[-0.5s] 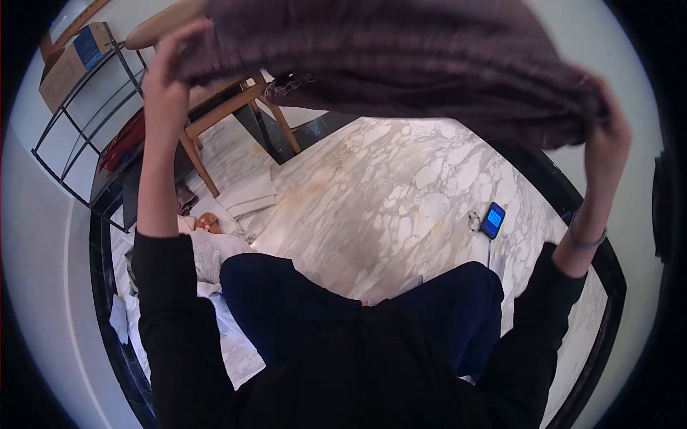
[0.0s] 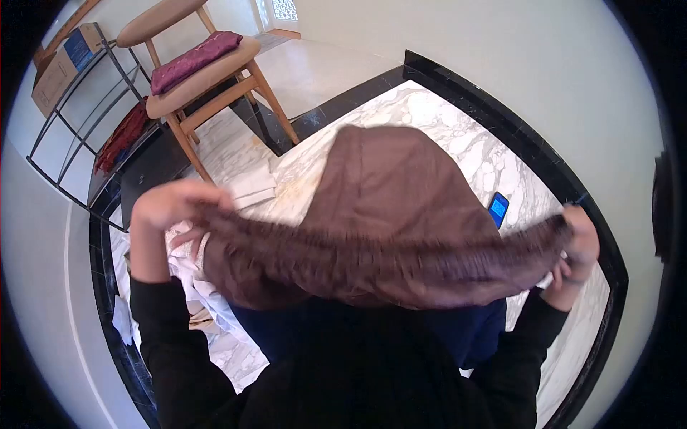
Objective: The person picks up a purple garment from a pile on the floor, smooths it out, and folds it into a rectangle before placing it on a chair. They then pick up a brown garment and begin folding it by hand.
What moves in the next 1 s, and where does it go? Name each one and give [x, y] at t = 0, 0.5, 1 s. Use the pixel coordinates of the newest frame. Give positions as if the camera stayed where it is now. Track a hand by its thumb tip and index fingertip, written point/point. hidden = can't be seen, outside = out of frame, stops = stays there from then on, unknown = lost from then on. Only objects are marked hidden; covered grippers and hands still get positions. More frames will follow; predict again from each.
brown garment with elastic waistband: [384, 231] [390, 61] [370, 112]
left hand: [208, 223]/[230, 219] outside [265, 166]/[276, 141]

